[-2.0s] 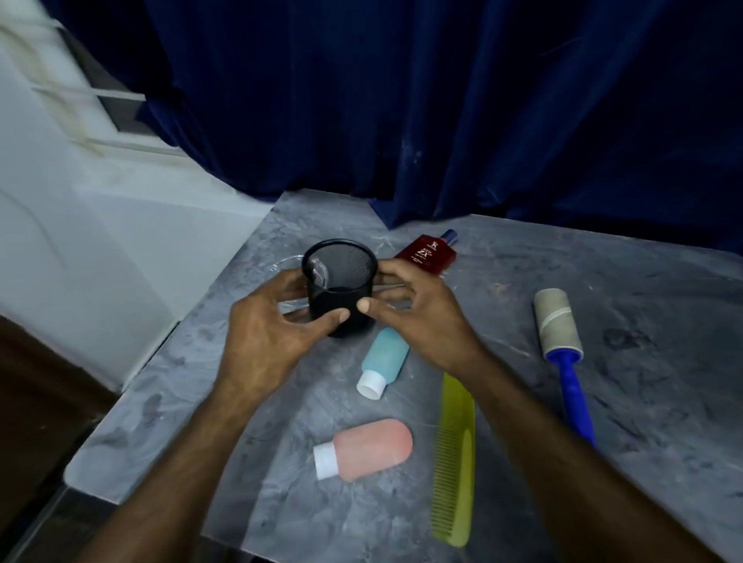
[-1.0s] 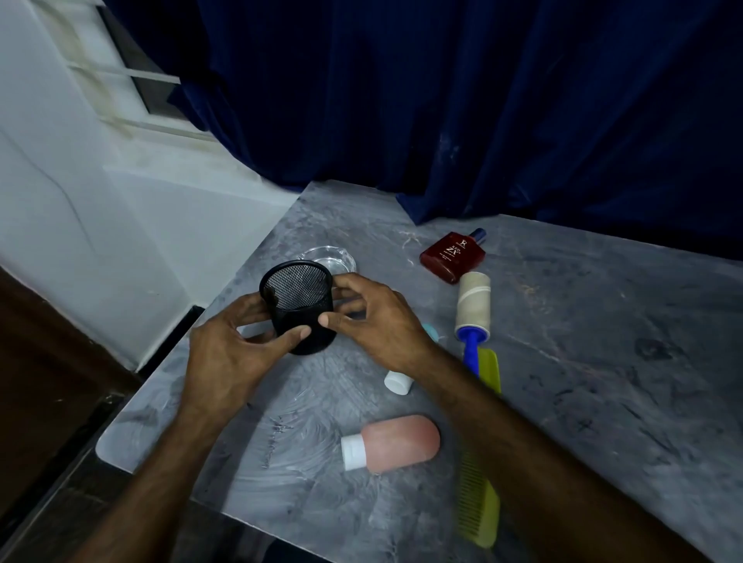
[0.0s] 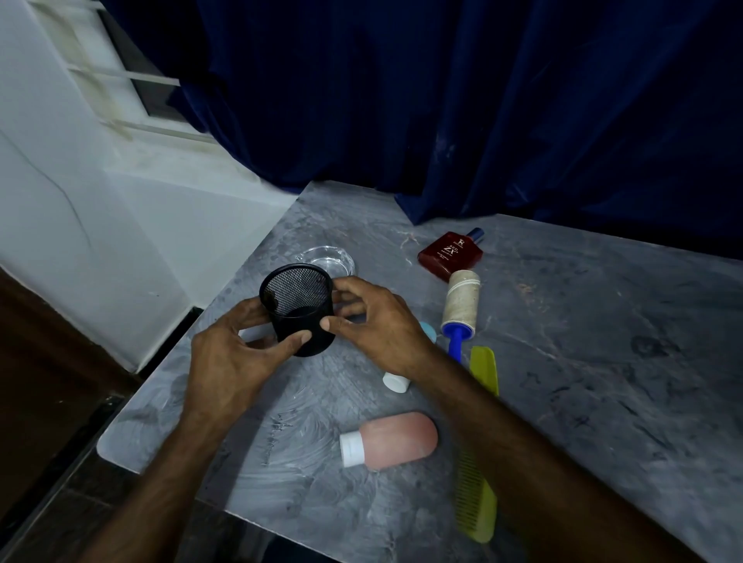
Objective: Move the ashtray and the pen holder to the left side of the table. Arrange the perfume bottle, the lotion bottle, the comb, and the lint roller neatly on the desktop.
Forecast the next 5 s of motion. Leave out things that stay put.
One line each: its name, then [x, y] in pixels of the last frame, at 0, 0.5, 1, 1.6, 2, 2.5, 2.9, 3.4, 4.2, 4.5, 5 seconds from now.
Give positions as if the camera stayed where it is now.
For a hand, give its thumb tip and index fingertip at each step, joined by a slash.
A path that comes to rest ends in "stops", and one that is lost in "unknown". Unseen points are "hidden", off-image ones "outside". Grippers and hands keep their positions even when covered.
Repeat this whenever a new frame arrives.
red perfume bottle: [450, 255] [450, 255] [450, 255] [450, 255] [450, 255] [465, 250] [464, 251] [464, 245] [449, 228] [438, 229] [427, 232]
lint roller with blue handle: [457, 333] [457, 333] [457, 333] [457, 333] [457, 333] [475, 332] [513, 341] [561, 354] [525, 347] [503, 339] [441, 323]
left hand: [307, 337]/[282, 300] [301, 340]/[275, 302] [300, 340]/[271, 302] [268, 272]/[256, 247] [459, 250]/[462, 232] [485, 262]/[451, 234] [482, 266]/[445, 232] [484, 262]/[441, 226] [478, 240]/[429, 199] [469, 241]/[416, 195] [457, 244]/[405, 197]
right hand: [326, 319]/[325, 284] [322, 324]/[324, 285] [318, 324]/[321, 286] [406, 293]/[413, 262] [472, 326]/[489, 338] [442, 325]/[471, 334] [475, 340]/[506, 352] [525, 351]/[555, 369] [513, 327]/[555, 347] [494, 332]/[538, 341] [477, 334]/[515, 343]

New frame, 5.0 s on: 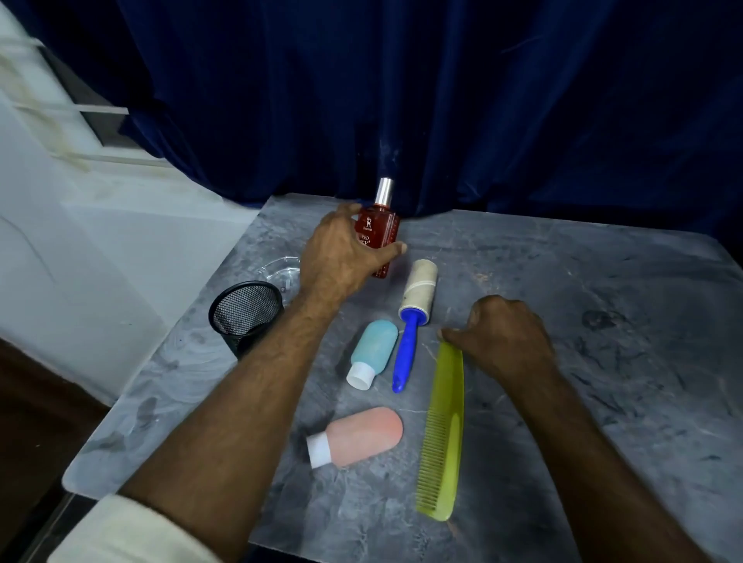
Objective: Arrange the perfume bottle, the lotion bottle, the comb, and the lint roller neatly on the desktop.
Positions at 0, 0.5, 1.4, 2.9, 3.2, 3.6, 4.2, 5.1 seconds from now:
red perfume bottle: [377, 233] [359, 242] [341, 264] stops
light blue lotion bottle: [373, 353] [373, 353] [373, 353] [373, 353] [373, 353] [372, 352] [379, 347] [343, 305]
lint roller with blue handle: [413, 319] [413, 319] [413, 319] [413, 319] [395, 317] [449, 336] [532, 396] [478, 383]
left hand: [406, 241]/[354, 202] [391, 257]/[340, 223] [344, 296]/[314, 248] [366, 338]/[345, 295] [368, 340]/[351, 306] [368, 338]/[353, 307] [393, 352]/[368, 321] [361, 321]/[331, 284]
right hand: [435, 326]/[473, 330] [386, 254]/[392, 245] [351, 272]/[351, 251] [383, 313]/[415, 314] [383, 319]/[414, 321] [443, 348]/[467, 365] [515, 403]/[547, 426] [358, 299]/[356, 295]

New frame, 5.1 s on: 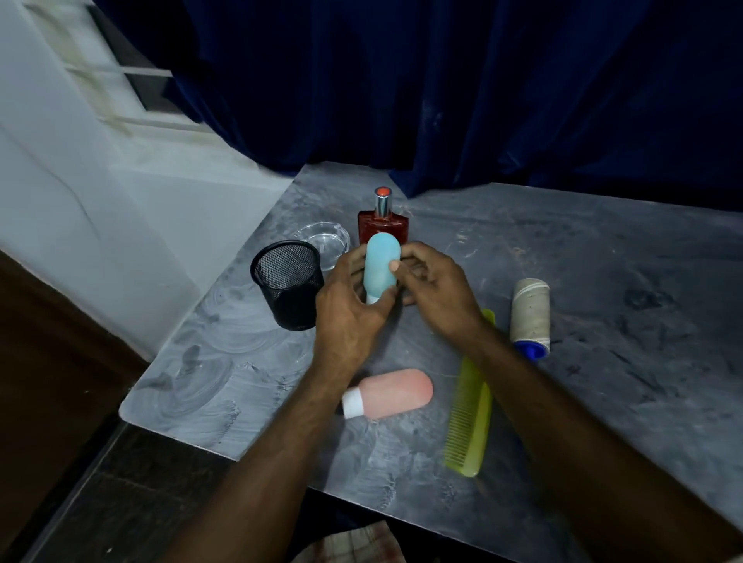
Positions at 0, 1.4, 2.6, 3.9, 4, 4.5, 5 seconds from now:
pink lotion bottle: [389, 394] [389, 394] [390, 391] [368, 282] [362, 287] [362, 305] [361, 308]
left hand: [397, 285]/[368, 247] [385, 301]/[358, 249] [395, 407]/[388, 351] [385, 321]/[354, 270] [379, 325]/[347, 272] [376, 344]/[347, 289] [378, 347]/[347, 291]
right hand: [394, 262]/[392, 259] [386, 270]/[384, 249] [412, 296]/[416, 260] [378, 285]/[375, 269] [374, 290]/[369, 274] [376, 307]/[369, 289] [374, 313]/[368, 296]

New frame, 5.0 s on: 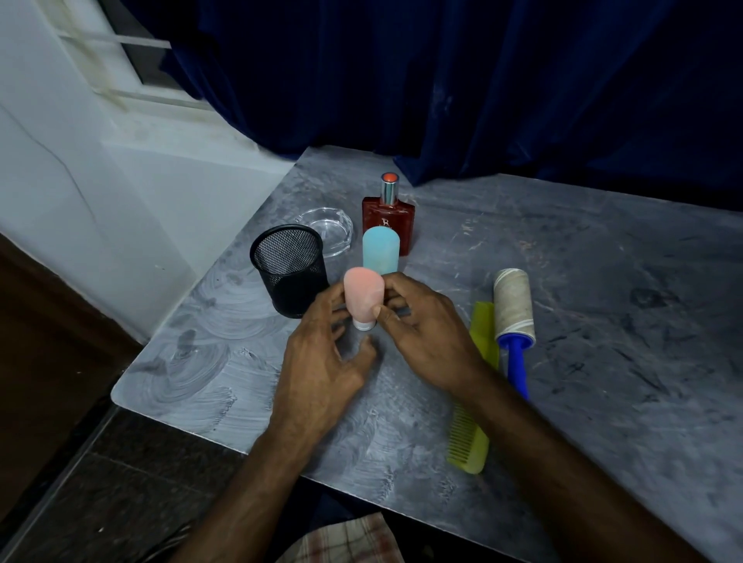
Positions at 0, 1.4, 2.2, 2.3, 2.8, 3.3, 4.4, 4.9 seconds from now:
yellow-green comb: [474, 390] [474, 390] [474, 390] [474, 390] [477, 381] [492, 353] [450, 287] [427, 302]
left hand: [380, 338]/[350, 279] [340, 361]/[319, 304] [501, 418]/[464, 389] [500, 419]/[461, 389] [504, 404]/[458, 363] [500, 400]/[467, 355] [456, 346]/[429, 318] [435, 353]/[410, 333]
right hand: [377, 304]/[371, 286] [451, 315]/[446, 281] [535, 355]/[543, 364] [527, 356]/[539, 367] [505, 326]/[510, 322] [459, 260]/[454, 249] [462, 237]/[466, 230] [446, 254]/[449, 252]

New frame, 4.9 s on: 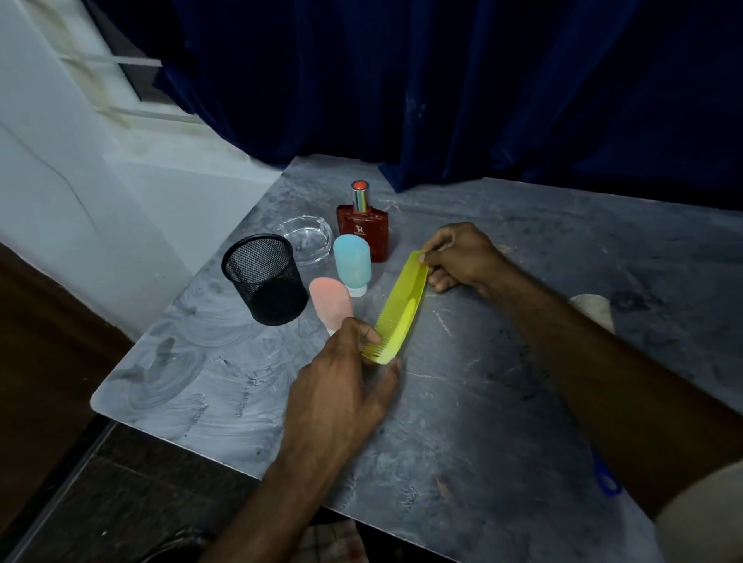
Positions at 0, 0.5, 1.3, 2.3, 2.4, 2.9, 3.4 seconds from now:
lint roller with blue handle: [599, 377] [599, 377] [599, 377] [436, 325] [432, 324] [432, 328] [425, 331]
left hand: [398, 359]/[376, 339] [393, 359]/[366, 340] [461, 384]/[447, 375] [441, 369]/[438, 345] [439, 367]/[435, 344] [440, 365]/[428, 330] [437, 364]/[425, 324]
right hand: [423, 259]/[427, 257] [416, 256]/[422, 254] [533, 271]/[538, 274] [440, 337]/[444, 347] [439, 336]/[442, 346] [449, 329]/[451, 344] [451, 330]/[452, 344]

